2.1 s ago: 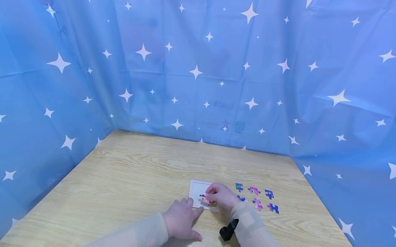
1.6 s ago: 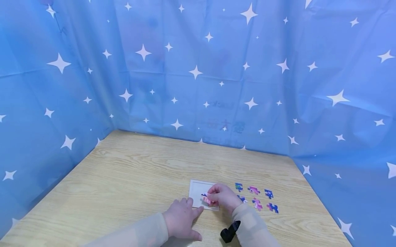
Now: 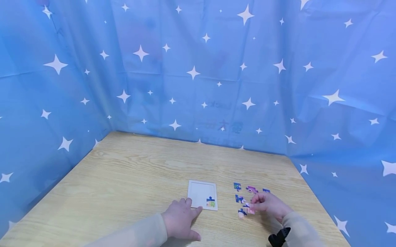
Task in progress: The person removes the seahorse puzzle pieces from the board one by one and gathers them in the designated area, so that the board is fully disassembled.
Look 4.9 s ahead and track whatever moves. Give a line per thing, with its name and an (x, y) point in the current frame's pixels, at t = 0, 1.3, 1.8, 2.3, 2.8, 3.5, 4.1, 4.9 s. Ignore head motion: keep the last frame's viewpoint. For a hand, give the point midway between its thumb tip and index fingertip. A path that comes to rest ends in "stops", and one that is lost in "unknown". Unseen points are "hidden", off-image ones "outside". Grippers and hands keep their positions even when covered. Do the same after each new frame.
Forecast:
pink and blue puzzle piece: (249, 209) (260, 218) stops
right hand: (255, 206) (251, 198) (217, 196) (215, 201) (215, 201) (215, 200) (215, 200) (218, 196)

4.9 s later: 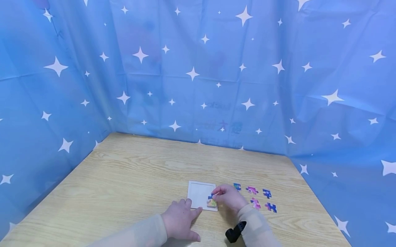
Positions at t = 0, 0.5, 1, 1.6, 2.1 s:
yellow-green and blue puzzle piece: (212, 201) (237, 205) (268, 217) (275, 222) (275, 222)
right hand: (218, 197) (242, 200) (273, 213) (279, 217) (279, 217)

